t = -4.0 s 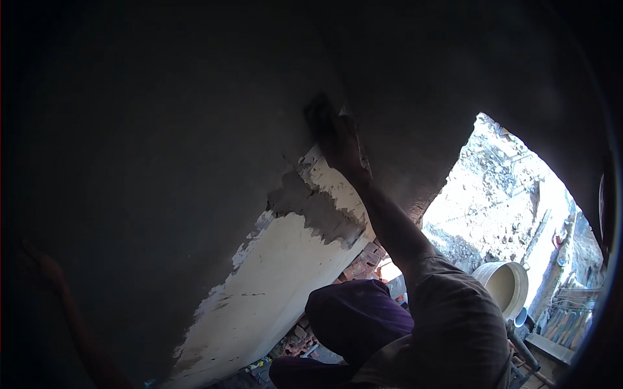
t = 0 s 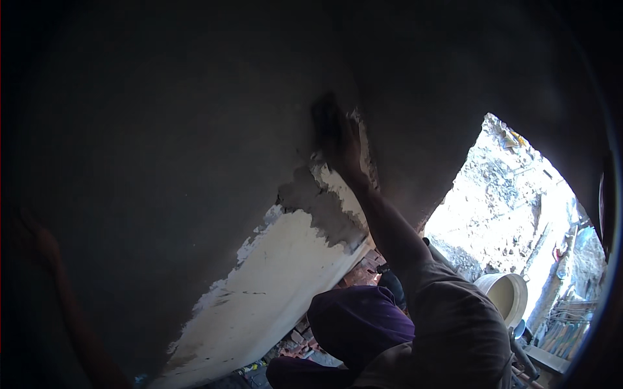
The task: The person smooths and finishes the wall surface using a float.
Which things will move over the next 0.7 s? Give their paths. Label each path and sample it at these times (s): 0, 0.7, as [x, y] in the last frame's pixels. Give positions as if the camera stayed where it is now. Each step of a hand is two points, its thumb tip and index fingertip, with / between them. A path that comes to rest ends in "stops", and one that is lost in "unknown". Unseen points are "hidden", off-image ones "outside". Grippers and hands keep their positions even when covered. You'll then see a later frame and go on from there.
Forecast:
dark rectangular plastering float: [328, 124] [343, 147]
right hand: [323, 127]/[331, 106] [341, 129]/[345, 116]

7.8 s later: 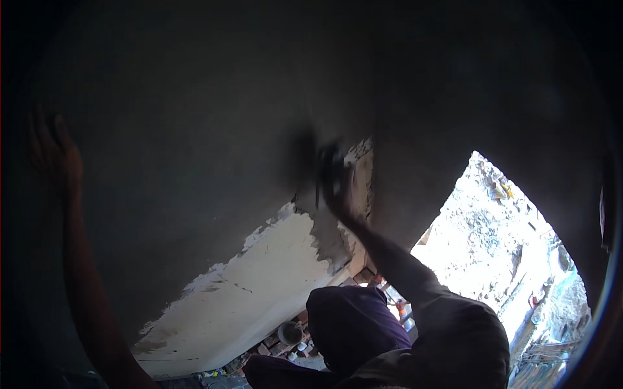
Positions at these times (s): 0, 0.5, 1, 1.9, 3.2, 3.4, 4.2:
dark rectangular plastering float: [326, 173] [291, 111] [260, 38] [292, 52] [310, 105] [276, 76] [300, 94]
left hand: [58, 118]/[39, 103] [57, 115]/[36, 101] [56, 124]/[33, 114] [57, 118]/[36, 104] [66, 105]/[40, 98] unknown
right hand: [325, 175]/[336, 160] [292, 115]/[311, 96] [273, 52]/[291, 33] [296, 66]/[313, 36] [312, 105]/[319, 86] [280, 78]/[292, 53] [287, 106]/[302, 88]

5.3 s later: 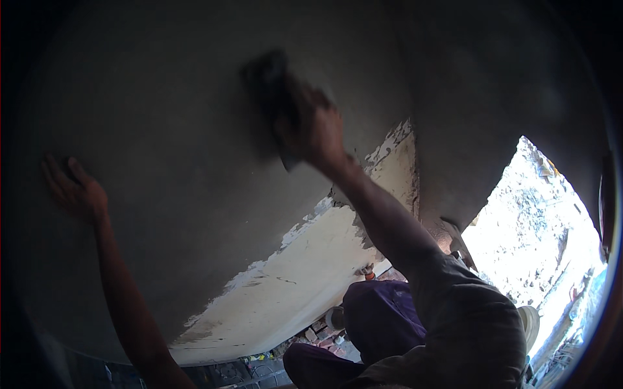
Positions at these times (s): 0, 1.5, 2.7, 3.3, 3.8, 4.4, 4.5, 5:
dark rectangular plastering float: [274, 103] [297, 139] [322, 120] [330, 150] [338, 102] [358, 121] [346, 102] [373, 125]
right hand: [291, 108]/[297, 69] [303, 147]/[304, 112] [329, 127]/[339, 97] [333, 149]/[339, 120] [347, 101]/[358, 74] [361, 117]/[367, 91] [352, 107]/[356, 81] [378, 119]/[388, 98]

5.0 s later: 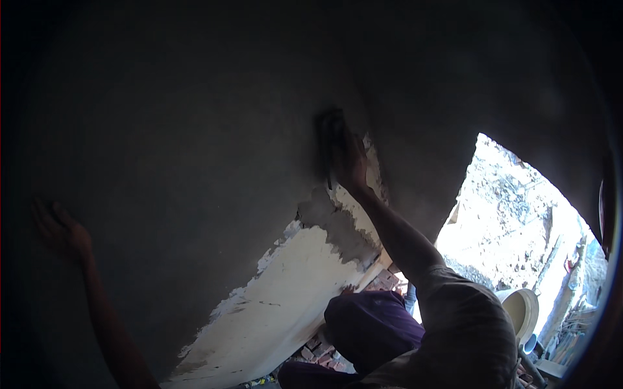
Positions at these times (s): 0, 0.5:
dark rectangular plastering float: [332, 145] [311, 153]
right hand: [336, 138]/[344, 116] [316, 151]/[322, 125]

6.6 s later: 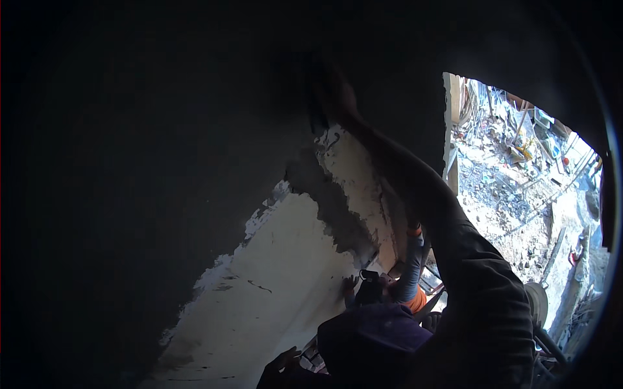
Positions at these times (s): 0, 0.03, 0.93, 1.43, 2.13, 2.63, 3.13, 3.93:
dark rectangular plastering float: [316, 95] [310, 85] [270, 120] [275, 167] [264, 148] [274, 208] [286, 259] [266, 246]
left hand: [283, 355]/[286, 345] [288, 356]/[291, 347] outside/[233, 362] outside/[245, 377] [309, 375]/[302, 358] [310, 369]/[303, 350] [309, 368]/[301, 349] [302, 379]/[292, 359]
right hand: [318, 87]/[327, 68] [314, 79]/[323, 59] [270, 127]/[277, 104] [278, 177]/[279, 153] [264, 161]/[263, 140] [282, 218]/[274, 198] [286, 259]/[272, 245] [273, 247]/[257, 232]

